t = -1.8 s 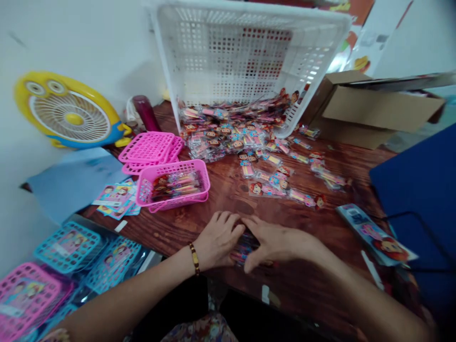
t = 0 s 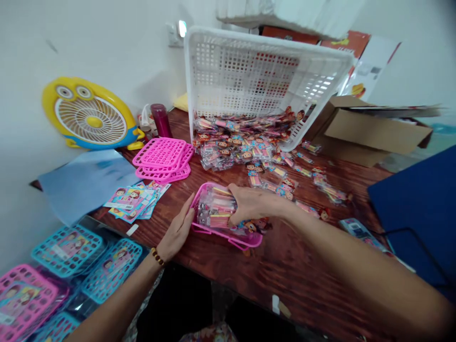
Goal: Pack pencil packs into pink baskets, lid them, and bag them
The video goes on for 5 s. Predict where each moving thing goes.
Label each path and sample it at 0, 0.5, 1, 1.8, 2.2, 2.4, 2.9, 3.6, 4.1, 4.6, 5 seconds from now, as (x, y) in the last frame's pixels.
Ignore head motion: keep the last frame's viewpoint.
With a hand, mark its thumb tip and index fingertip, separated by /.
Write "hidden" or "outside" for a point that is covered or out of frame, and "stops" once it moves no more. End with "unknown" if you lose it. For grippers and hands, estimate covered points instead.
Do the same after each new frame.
pink plastic basket: (225, 218) (226, 215) (228, 217) (228, 217) (228, 217) (228, 217) (228, 217) (228, 217) (219, 199) (208, 190) (208, 190)
stack of pencil packs: (224, 211) (221, 210) (225, 212) (225, 212) (226, 217) (225, 219) (227, 218) (224, 213) (219, 196) (209, 188) (209, 188)
pink cartoon pencil pack: (276, 200) (276, 200) (276, 200) (276, 200) (276, 200) (276, 200) (276, 200) (276, 200) (266, 200) (260, 237) (267, 237)
cartoon pencil pack: hidden hidden hidden hidden hidden hidden hidden hidden (275, 189) (277, 215) (289, 222)
left hand: (194, 209)/(194, 193) (192, 209)/(195, 194) (201, 226)/(210, 210) (212, 217)/(217, 209) (222, 238)/(229, 224) (225, 235)/(230, 229) (214, 222)/(215, 219) (219, 239)/(220, 223) (220, 218)/(233, 201) (252, 244)/(265, 232) (256, 233)/(255, 222)
right hand: (230, 226)/(229, 197) (219, 229)/(222, 193) (227, 213)/(226, 191) (231, 217)/(226, 205) (233, 212)/(225, 199) (226, 206)/(217, 200) (227, 216)/(220, 199) (236, 229)/(227, 210) (277, 195)/(279, 186) (269, 223)/(275, 214) (301, 223)/(303, 218)

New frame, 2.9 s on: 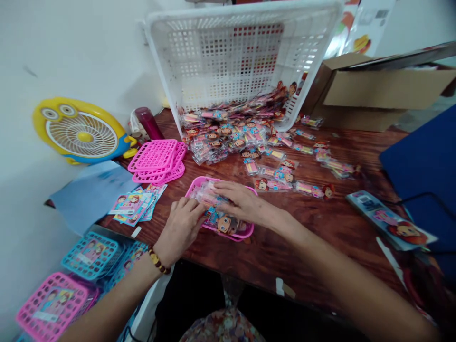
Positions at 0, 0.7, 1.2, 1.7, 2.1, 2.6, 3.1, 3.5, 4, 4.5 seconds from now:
pink plastic basket: (221, 210) (221, 210) (207, 192) (195, 185) stops
stack of pencil packs: (219, 210) (212, 205) (207, 190) (196, 184) stops
stack of pencil packs: hidden hidden hidden hidden hidden hidden hidden hidden (282, 243) (262, 230)
pink cartoon pencil pack: (272, 185) (272, 185) (265, 186) (261, 223) (268, 223) (270, 231) (269, 231) (280, 245) hidden hidden
cartoon pencil pack: hidden hidden (272, 174) (276, 199) (288, 205) (288, 205) (283, 205) (313, 216) hidden hidden
left hand: (206, 216)/(207, 213) (211, 231)/(210, 216) (214, 211)/(222, 193) (248, 232)/(259, 219) (255, 221)/(254, 210) (264, 236)/(261, 229) (257, 233)/(255, 226) (276, 248)/(271, 252) (262, 237)/(265, 237) (262, 237)/(258, 205)
right hand: (218, 208)/(209, 193) (227, 220)/(215, 202) (274, 179)/(276, 170) (268, 209)/(274, 199) (299, 205)/(301, 198) (313, 244)/(318, 236) (293, 211)/(281, 199) (305, 213)/(307, 201) (284, 238)/(297, 234) (270, 243)/(270, 226)

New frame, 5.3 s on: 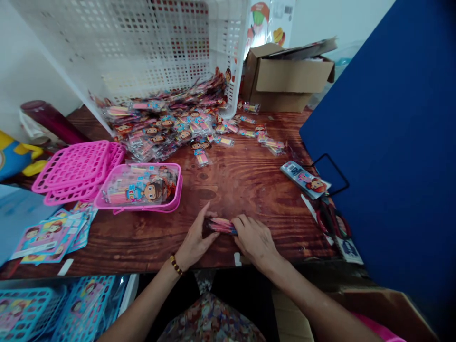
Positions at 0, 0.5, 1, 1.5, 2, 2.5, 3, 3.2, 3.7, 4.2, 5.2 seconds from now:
stack of pencil packs: (222, 226) (228, 224) (226, 221) (223, 218) (222, 216) (223, 216) (223, 217) (224, 217) (222, 217) (222, 216) (224, 220)
cartoon pencil pack: (271, 143) (271, 143) (260, 139) (222, 182) (222, 182) (222, 182) (229, 191) (263, 200) (272, 205) (272, 211) hidden
left hand: (219, 231)/(209, 202) (214, 223)/(223, 221) unknown
right hand: (239, 232)/(234, 229) (232, 228)/(229, 223) (255, 147)/(259, 142) (239, 162)/(232, 156) (236, 155)/(235, 153) (259, 203)/(257, 208) (230, 197)/(230, 197) (266, 206)/(266, 206) (267, 188)/(273, 190) (264, 196)/(268, 194) (216, 151)/(203, 152)

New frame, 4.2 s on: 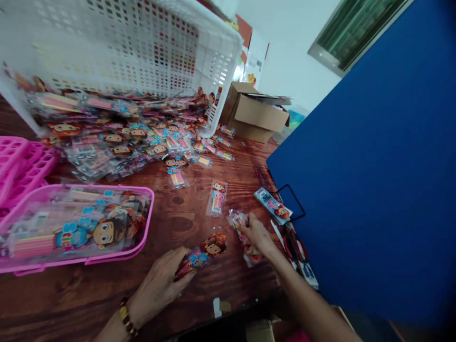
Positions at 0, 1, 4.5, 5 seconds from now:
yellow cartoon pencil pack: hidden hidden (207, 163) (207, 183)
right hand: (242, 224)/(245, 221) (195, 174)/(179, 172) (211, 167)/(207, 163) (222, 184)/(215, 185)

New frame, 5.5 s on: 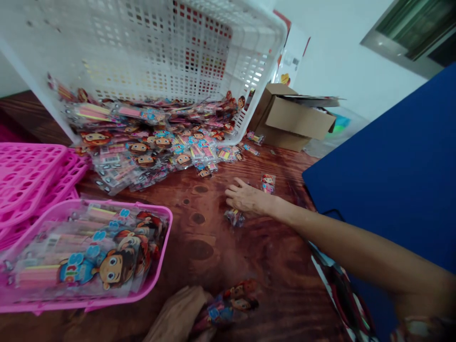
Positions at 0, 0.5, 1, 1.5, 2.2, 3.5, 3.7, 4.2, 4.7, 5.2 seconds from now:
pink plastic basket: (83, 256) (83, 256) (83, 256) (83, 256) (83, 256) (189, 307) (202, 304) (217, 305) stops
stack of pencil packs: (84, 256) (84, 256) (84, 256) (84, 256) (84, 256) (185, 303) (199, 300) hidden hidden hidden
stack of pencil packs: (224, 309) (224, 327) (225, 335) (221, 318) (215, 318) (285, 332) outside (221, 336) outside (227, 323)
yellow cartoon pencil pack: (235, 214) (218, 251) (216, 289) hidden hidden hidden hidden hidden hidden hidden
left hand: (208, 326)/(213, 311) (209, 337)/(214, 334) outside/(222, 324) (216, 331)/(215, 288) outside/(194, 294) outside/(114, 334) outside outside outside/(201, 341) outside/(218, 311)
right hand: (237, 208)/(234, 207) (227, 261)/(219, 242) (222, 319)/(210, 276) (233, 338)/(222, 286) (233, 331)/(218, 302) (274, 341)/(266, 272) outside/(254, 293) outside/(219, 275) (220, 338)/(211, 272) (229, 271)/(219, 251)

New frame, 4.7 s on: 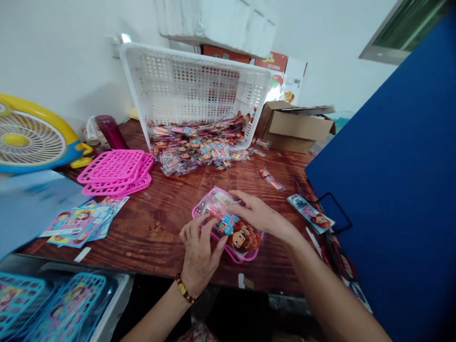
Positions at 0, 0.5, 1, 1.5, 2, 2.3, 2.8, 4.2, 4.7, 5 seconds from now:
stack of pencil packs: (228, 224) (231, 223) (229, 222) (226, 216) (229, 218) (227, 217) (237, 217) hidden hidden (230, 214)
left hand: (223, 235)/(217, 218) (230, 234)/(226, 212) (224, 231)/(224, 213) (223, 227)/(223, 207) (228, 230)/(220, 223) (223, 228)/(217, 228) (232, 227)/(226, 210) unknown
right hand: (225, 207)/(222, 195) (232, 201)/(228, 194) (234, 213)/(224, 205) (231, 212)/(226, 201) (237, 221)/(232, 204) (235, 224)/(232, 207) (239, 205)/(231, 200) outside unknown

